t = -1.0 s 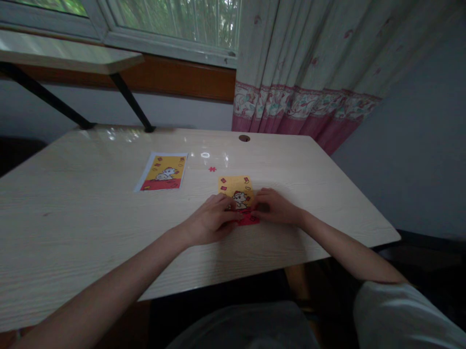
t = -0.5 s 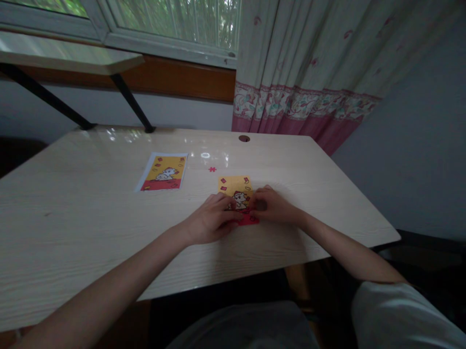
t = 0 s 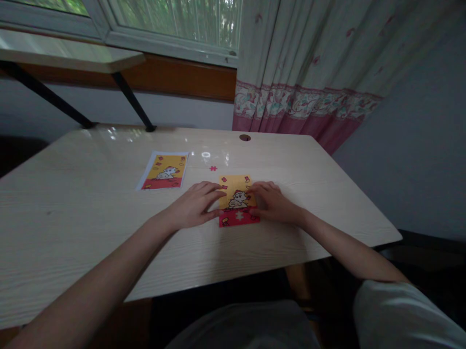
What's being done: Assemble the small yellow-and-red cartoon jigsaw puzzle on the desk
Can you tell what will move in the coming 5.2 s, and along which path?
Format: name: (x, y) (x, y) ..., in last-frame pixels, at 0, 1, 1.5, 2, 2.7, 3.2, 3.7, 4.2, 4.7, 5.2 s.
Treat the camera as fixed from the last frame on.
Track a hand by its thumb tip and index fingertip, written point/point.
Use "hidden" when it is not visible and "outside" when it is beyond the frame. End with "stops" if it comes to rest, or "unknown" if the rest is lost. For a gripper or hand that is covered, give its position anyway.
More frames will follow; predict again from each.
small red jigsaw piece: (213, 168) (213, 166) (214, 165) (247, 182) (248, 190) (239, 205) (238, 196) (237, 193) (233, 195) (236, 200)
left hand: (223, 212)/(226, 196) (220, 209)/(224, 190) (220, 209)/(224, 189) (221, 209)/(225, 190) (221, 209)/(225, 189) (221, 209)/(224, 189) (227, 207)/(232, 196) (234, 197)/(235, 197) (232, 195)/(231, 197) (235, 200)/(233, 203)
right hand: (251, 212)/(247, 194) (212, 171)/(213, 168) (215, 169)/(211, 165) (248, 186)/(248, 185) (248, 191)/(248, 188) (240, 207)/(236, 205) (241, 197)/(239, 196) (241, 195)/(241, 193) (240, 198)/(240, 196) (242, 204)/(240, 200)

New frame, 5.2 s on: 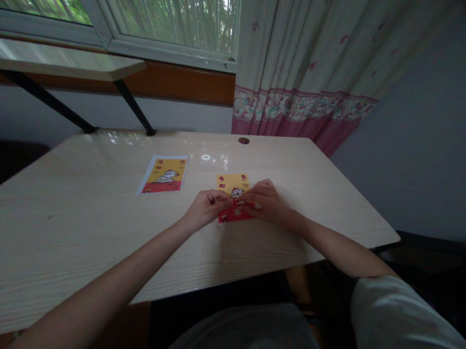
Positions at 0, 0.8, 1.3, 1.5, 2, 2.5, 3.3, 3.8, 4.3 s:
small red jigsaw piece: (234, 203) (237, 212) (237, 211) (237, 211) (237, 212) (237, 212) (238, 211) (238, 211) (239, 216)
left hand: (234, 203)/(232, 206) (226, 220)/(237, 216) (227, 221)/(236, 216) (227, 221)/(238, 215) (227, 219)/(233, 215) (226, 209)/(221, 185) (226, 209)/(220, 186) (219, 214)/(225, 201) (215, 233)/(226, 223)
right hand: (240, 207)/(239, 203) (242, 215)/(241, 210) (243, 211)/(242, 211) (242, 214)/(241, 214) (247, 209)/(240, 206) (241, 203)/(242, 175) (235, 223)/(226, 200) (257, 216)/(245, 206) (259, 217)/(249, 210)

